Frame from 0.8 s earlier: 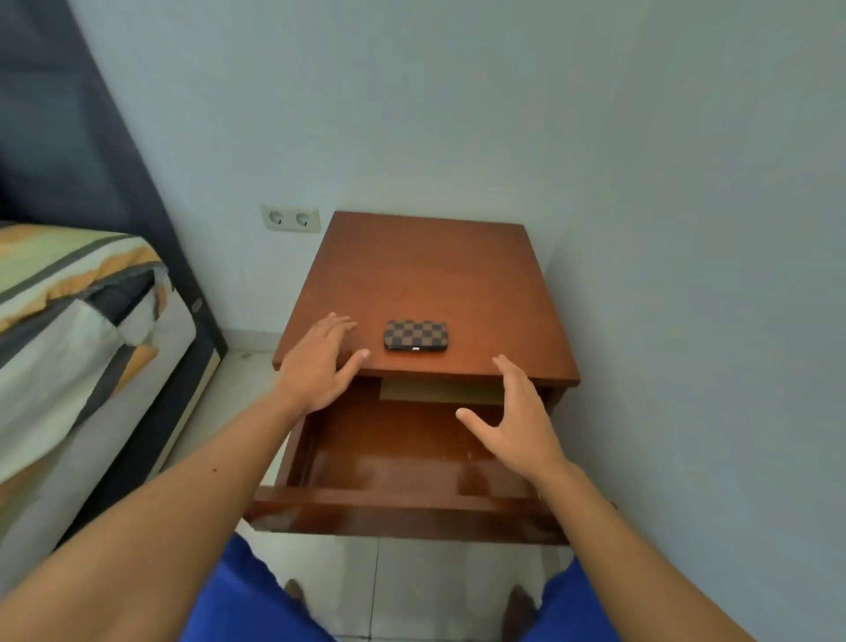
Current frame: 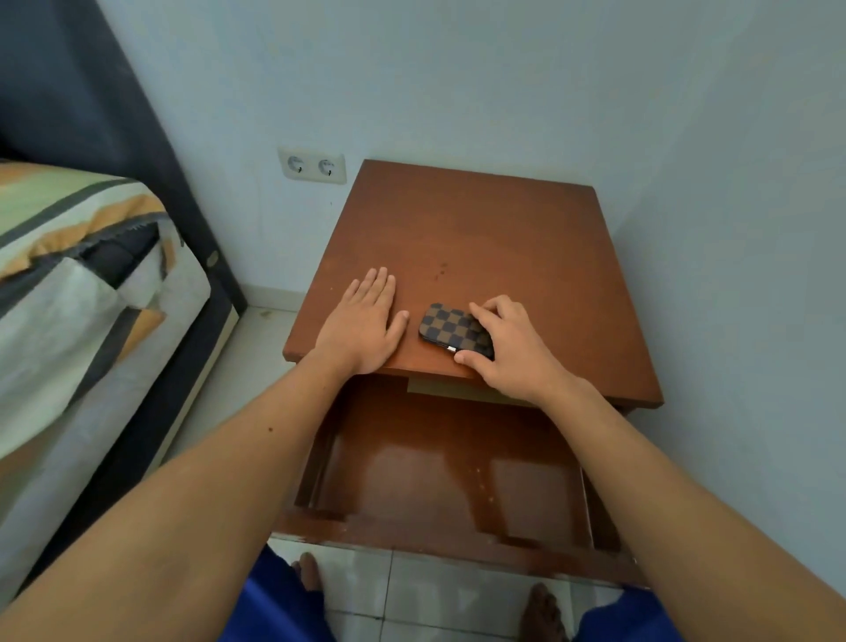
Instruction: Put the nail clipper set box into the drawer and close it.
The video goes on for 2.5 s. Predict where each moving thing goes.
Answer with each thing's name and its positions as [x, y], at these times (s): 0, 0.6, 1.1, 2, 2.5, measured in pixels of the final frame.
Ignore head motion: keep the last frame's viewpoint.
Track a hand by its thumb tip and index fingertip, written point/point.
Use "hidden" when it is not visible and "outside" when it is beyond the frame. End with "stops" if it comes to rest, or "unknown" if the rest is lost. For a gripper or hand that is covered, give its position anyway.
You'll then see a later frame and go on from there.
brown checkered nail clipper set box: [456, 331] [444, 456] [437, 454] [446, 402] hidden
brown wooden drawer: [456, 547] [456, 547] [456, 547] [458, 455] [456, 401]
right hand: [456, 350]/[475, 300] [450, 486]/[444, 423] [442, 479]/[437, 421] [449, 463]/[488, 339] [458, 401]/[486, 336]

